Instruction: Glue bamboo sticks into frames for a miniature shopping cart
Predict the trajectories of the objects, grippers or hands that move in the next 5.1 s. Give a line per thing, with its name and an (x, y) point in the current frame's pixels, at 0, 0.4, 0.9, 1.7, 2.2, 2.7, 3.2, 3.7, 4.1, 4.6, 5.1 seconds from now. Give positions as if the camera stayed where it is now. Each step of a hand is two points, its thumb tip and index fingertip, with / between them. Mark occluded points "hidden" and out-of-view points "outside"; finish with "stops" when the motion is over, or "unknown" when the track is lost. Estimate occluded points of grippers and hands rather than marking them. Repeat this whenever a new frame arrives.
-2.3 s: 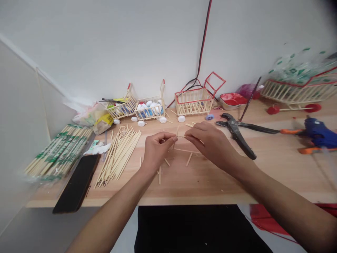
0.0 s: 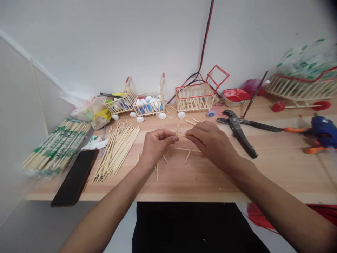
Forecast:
short bamboo stick: (187, 157) (187, 157) (187, 157) (188, 161) (216, 138) (201, 143) (200, 143) (190, 145) (181, 145) stops
left hand: (179, 137)/(175, 137) (180, 138)/(177, 132) (180, 139)/(178, 134) (176, 136)/(172, 131) (173, 136)/(171, 131) (174, 140)/(174, 135) (175, 140)/(175, 136) stops
right hand: (188, 135)/(187, 140) (188, 135)/(188, 139) (188, 136)/(187, 140) (196, 158)/(191, 163) (214, 143)/(215, 143) (202, 141)/(203, 145) (202, 141)/(203, 146) (191, 143)/(191, 148) (183, 144)/(183, 145) stops

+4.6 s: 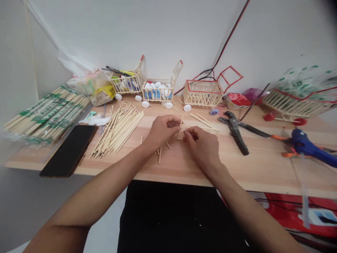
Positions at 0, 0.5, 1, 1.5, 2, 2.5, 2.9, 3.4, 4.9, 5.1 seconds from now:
short bamboo stick: (184, 134) (184, 134) (184, 134) (186, 134) (195, 115) (188, 120) stops
right hand: (186, 133)/(186, 135) (186, 133)/(185, 135) (185, 133)/(185, 136) (188, 134)/(187, 137) (200, 115)/(202, 119) (189, 125)/(187, 127) (188, 125)/(186, 127) (189, 125)/(186, 128) (187, 126)/(185, 128) (190, 123)/(187, 125)

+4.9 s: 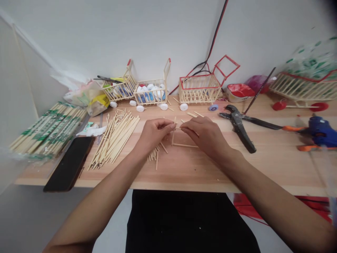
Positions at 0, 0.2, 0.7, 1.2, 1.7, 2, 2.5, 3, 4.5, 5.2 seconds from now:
rectangular bamboo stick frame: (190, 138) (190, 139) (197, 142) (194, 137) (193, 134) (191, 136) stops
short bamboo stick: (183, 122) (183, 122) (181, 126) (179, 131) (177, 136) (175, 137) stops
right hand: (182, 128)/(181, 130) (184, 125)/(182, 127) (184, 125)/(188, 125) (192, 106)/(193, 109) (180, 134)/(179, 136) (178, 136)/(176, 137) (178, 137)/(176, 138) stops

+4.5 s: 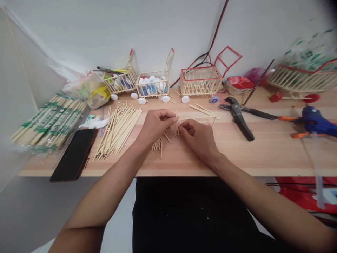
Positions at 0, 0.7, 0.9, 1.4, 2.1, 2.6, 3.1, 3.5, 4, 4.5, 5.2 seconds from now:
short bamboo stick: (179, 129) (178, 129) (179, 129) (187, 108) stops
right hand: (181, 128)/(179, 130) (181, 128)/(179, 130) (183, 129)/(181, 131) (195, 103)/(195, 108) (186, 118)/(187, 125) (186, 118)/(186, 126) (189, 117)/(188, 123) (186, 117)/(186, 123) (185, 116)/(184, 122) (186, 115)/(185, 122) (188, 114)/(187, 121)

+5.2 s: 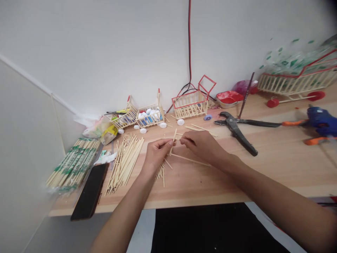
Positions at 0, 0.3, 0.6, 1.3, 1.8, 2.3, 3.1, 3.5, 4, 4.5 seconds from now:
rectangular bamboo stick frame: (192, 153) (191, 154) (191, 155) (184, 143) (191, 155) (191, 156) (192, 148) (192, 148) (192, 146) (189, 152)
left hand: (175, 142)/(175, 143) (175, 143)/(176, 144) (176, 143)/(175, 145) (167, 139)/(168, 139) (173, 143)/(174, 145) (176, 144)/(176, 147) (169, 137)/(171, 139) (171, 140)/(172, 143) (169, 140)/(169, 137) (171, 137)/(172, 136)
right hand: (183, 139)/(184, 146) (181, 141)/(182, 147) (180, 142)/(181, 148) (189, 127)/(190, 135) (184, 143)/(183, 152) (183, 146)/(183, 154) (186, 134)/(185, 144) (186, 135)/(184, 144) (187, 133)/(186, 141) (182, 140)/(182, 149)

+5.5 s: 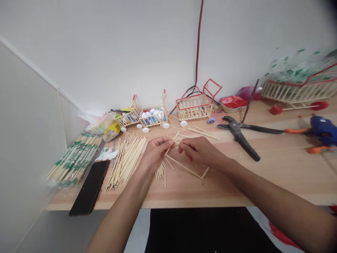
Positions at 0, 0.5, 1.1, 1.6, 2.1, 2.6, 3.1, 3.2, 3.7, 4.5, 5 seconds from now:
rectangular bamboo stick frame: (189, 159) (189, 158) (187, 161) (187, 160) (189, 158) (190, 157) (191, 155) stops
left hand: (176, 142)/(174, 143) (175, 140)/(173, 139) (176, 141)/(174, 145) (175, 141)/(175, 143) (163, 132)/(162, 140) (167, 136)/(167, 139) (172, 126)/(171, 131) (174, 127)/(174, 130) (170, 131)/(168, 136) (168, 131)/(166, 134) (168, 132)/(163, 135)
right hand: (183, 146)/(181, 154) (184, 145)/(182, 152) (182, 147)/(180, 154) (182, 146)/(181, 153) (184, 145)/(182, 153) (183, 144)/(183, 153) (185, 142)/(184, 150) stops

